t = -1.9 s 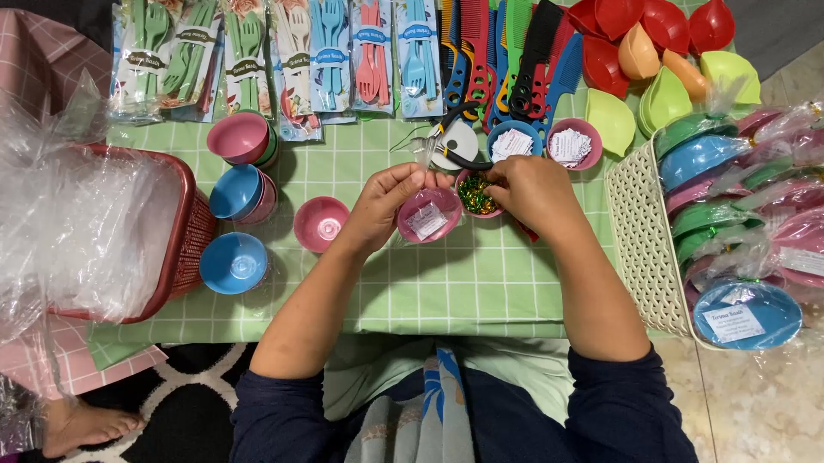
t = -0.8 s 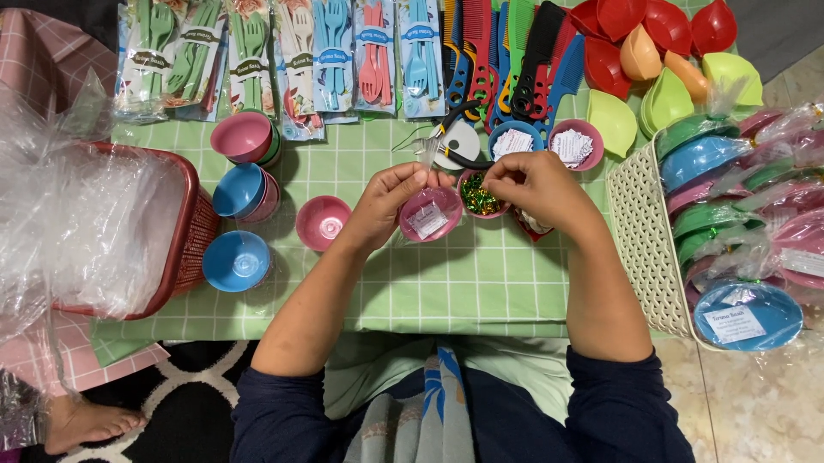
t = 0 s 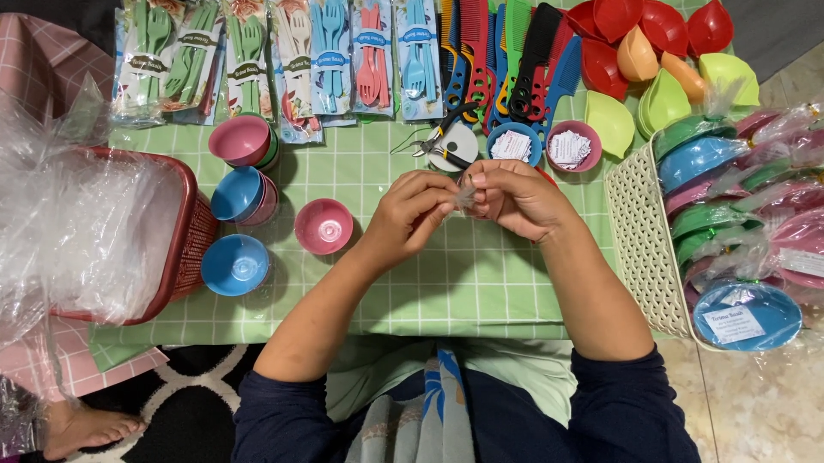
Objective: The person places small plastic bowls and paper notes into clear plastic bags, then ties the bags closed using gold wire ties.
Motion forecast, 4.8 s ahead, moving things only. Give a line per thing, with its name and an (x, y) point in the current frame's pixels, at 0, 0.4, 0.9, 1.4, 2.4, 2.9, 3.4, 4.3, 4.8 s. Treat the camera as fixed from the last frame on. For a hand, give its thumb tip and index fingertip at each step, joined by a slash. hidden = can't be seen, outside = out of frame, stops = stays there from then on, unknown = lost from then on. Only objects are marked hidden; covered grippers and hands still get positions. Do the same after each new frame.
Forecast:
pink bowl with paper note in clear bag: (435, 210) (425, 205) (428, 210) (427, 205) (422, 199) (441, 219) (444, 223) (438, 217) (448, 230)
gold wire tie: (469, 190) (461, 180) (454, 177) (456, 176) (453, 179) (443, 188) (442, 186) (435, 181) (438, 187)
left hand: (452, 205)/(457, 207) (437, 188)/(448, 197) (428, 180)/(444, 188) (424, 182)/(440, 188) (418, 173)/(437, 179) (437, 185)/(449, 188) (438, 183)/(448, 186) (426, 179)/(433, 172) (435, 183)/(442, 175)
right hand: (475, 180)/(469, 183) (470, 177)/(470, 174) (467, 181)/(466, 176) (469, 180)/(468, 175) (465, 181)/(466, 176) (454, 190)/(453, 193) (455, 183)/(455, 182) (444, 186)/(433, 173) (442, 189)/(436, 190)

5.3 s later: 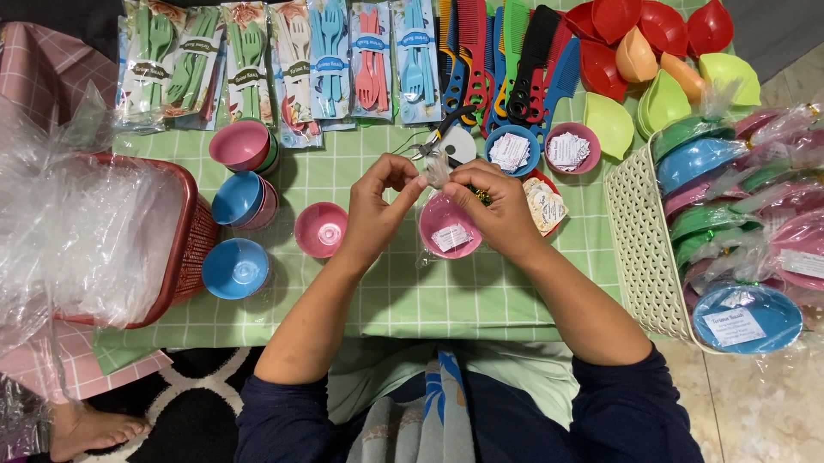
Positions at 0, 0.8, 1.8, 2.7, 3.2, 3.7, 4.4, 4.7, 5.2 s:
pink bowl with paper note in clear bag: (449, 226) (446, 219) (438, 228) (445, 231) (446, 229) (439, 224) (427, 210) stops
gold wire tie: (435, 184) (433, 185) (447, 191) (455, 201) (458, 202) (449, 190) hidden hidden hidden
left hand: (423, 180)/(418, 173) (435, 191)/(438, 169) (445, 200)/(433, 155) (458, 213)/(459, 203) (462, 212)/(465, 202) (443, 195)/(447, 192) (420, 182)/(424, 183) (417, 182)/(419, 187) (417, 184)/(418, 192)
right hand: (446, 185)/(445, 190) (442, 181)/(447, 187) (461, 170)/(455, 191) (457, 181)/(459, 178) (459, 181)/(461, 177) (481, 166)/(471, 142) (418, 211)/(423, 173) (417, 211)/(418, 191) (418, 206)/(419, 188)

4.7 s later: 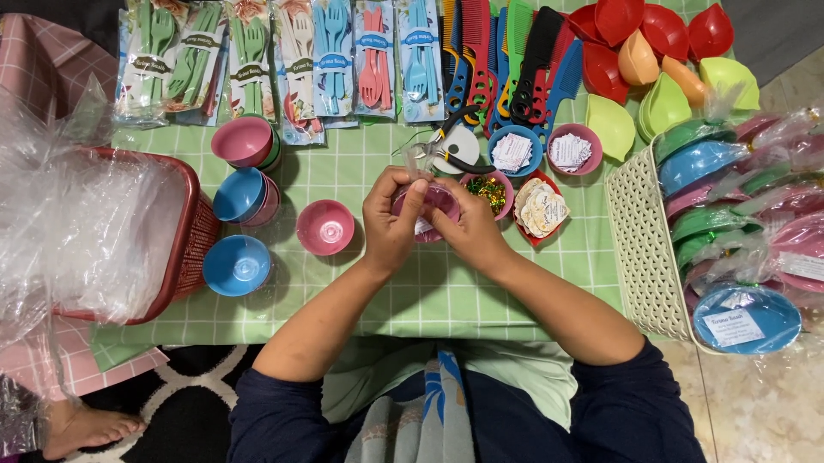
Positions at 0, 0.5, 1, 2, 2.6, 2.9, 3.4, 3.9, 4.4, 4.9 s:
pink bowl with paper note in clear bag: (427, 211) (428, 211) (423, 209) outside (805, 296) stops
spare clear plastic bag: hidden hidden hidden hidden hidden hidden hidden (268, 258) (279, 240) (308, 241)
left hand: (421, 181)/(422, 186) (421, 183)/(422, 190) (416, 180)/(418, 185) (373, 185)/(374, 145) (373, 175)/(375, 141) (374, 176)/(377, 142) (386, 176)/(390, 151) (402, 209)/(415, 197) (437, 269)/(450, 257) (214, 241)/(214, 222)
right hand: (420, 210)/(421, 190) (421, 205)/(422, 187) (428, 200)/(434, 168) outside outside outside unknown

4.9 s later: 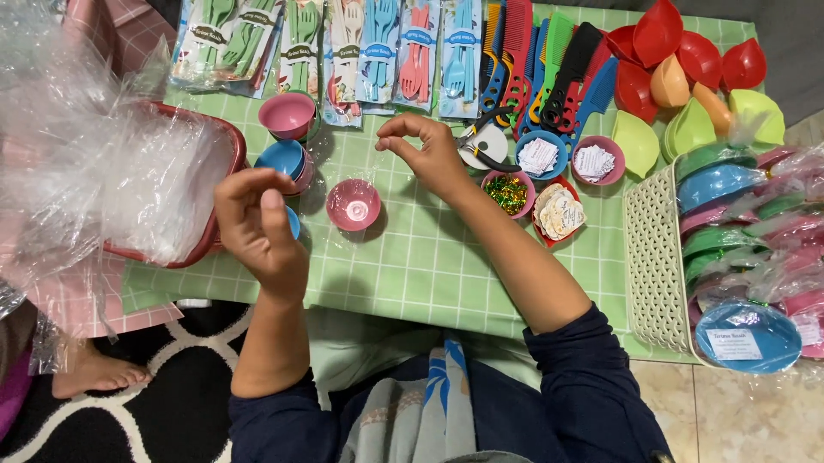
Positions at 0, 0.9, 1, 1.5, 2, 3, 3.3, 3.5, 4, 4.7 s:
clear plastic bag: hidden (150, 211) (138, 211) (130, 210) (405, 200) (488, 134) (485, 132) (478, 137) (478, 148) (491, 218)
left hand: (271, 193)/(271, 178) (187, 222)/(172, 207) (170, 217)/(137, 196) (127, 209)/(127, 210) (361, 168)/(354, 172) (459, 132)/(470, 134) (461, 140)/(465, 144) (458, 133)/(458, 143) (460, 157)/(467, 167) (493, 199)/(497, 199)
right hand: (379, 141)/(374, 134) (371, 163)/(376, 159) (373, 162)/(376, 159) (377, 160)/(380, 156) (435, 170)/(437, 119) (514, 95)/(519, 56) (503, 107)/(506, 92) (497, 113)/(509, 111) (502, 126)/(505, 127) (523, 165)/(526, 156)

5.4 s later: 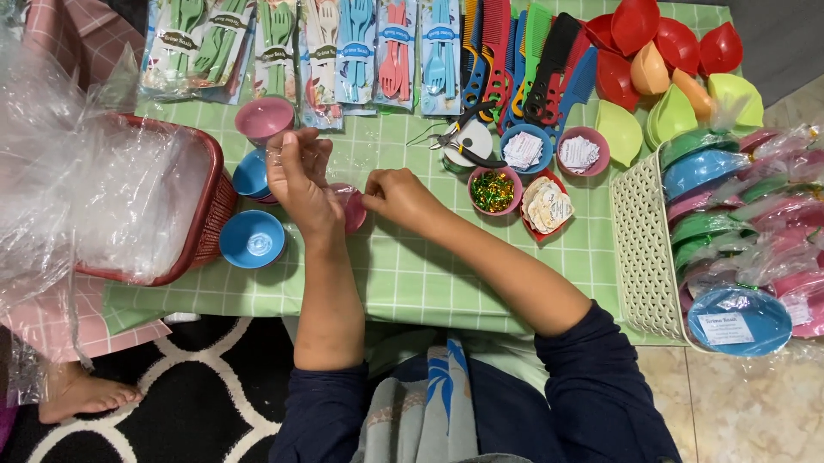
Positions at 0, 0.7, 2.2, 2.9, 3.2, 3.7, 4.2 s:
small pink plastic bowl: (344, 208) (485, 67) (454, 179) (447, 200) (450, 207) (416, 182) (422, 186)
clear plastic bag: (322, 148) (410, 185) (448, 236) (452, 249) (460, 256) (439, 245) (437, 235)
left hand: (286, 137)/(295, 139) (390, 149)/(391, 157) (428, 169)/(432, 144) (456, 192)/(456, 171) (445, 187)/(455, 174) (389, 151)/(422, 153) (386, 153)/(410, 158)
right hand: (364, 198)/(371, 199) (513, 64)/(516, 76) (466, 153)/(466, 153) (451, 168)/(444, 171) (448, 174)/(439, 174) (442, 156)/(431, 148) (425, 160)/(421, 145)

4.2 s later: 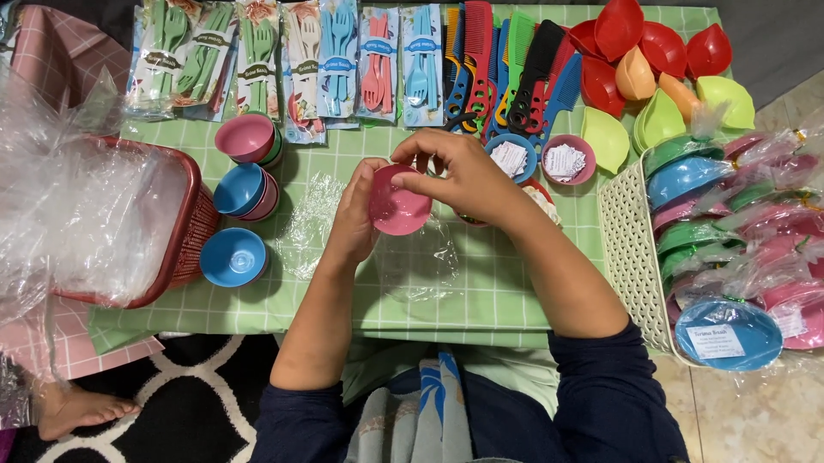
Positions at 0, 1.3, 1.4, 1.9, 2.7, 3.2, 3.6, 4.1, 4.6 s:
small pink plastic bowl: (399, 201) (405, 202) (403, 201) (416, 201) (413, 215) (413, 208) (411, 225) (415, 210) (421, 210)
clear plastic bag: (416, 251) (403, 248) (401, 246) (424, 252) (415, 236) (411, 231) (414, 241) (416, 225) (422, 223)
left hand: (363, 168)/(390, 171) (390, 178)/(396, 171) (382, 176)/(391, 173) (384, 184)/(383, 184) (400, 200)/(417, 178) (402, 199)/(412, 172) (412, 209)/(418, 175) (411, 209)/(419, 178) (408, 205)/(422, 188)
right hand: (398, 176)/(393, 162) (404, 186)/(404, 184) (405, 188)/(406, 187) (410, 180)/(412, 183) (414, 166)/(413, 161) (415, 171)/(418, 167) (414, 193)/(412, 189) (416, 171)/(415, 167) (427, 159)/(425, 150)

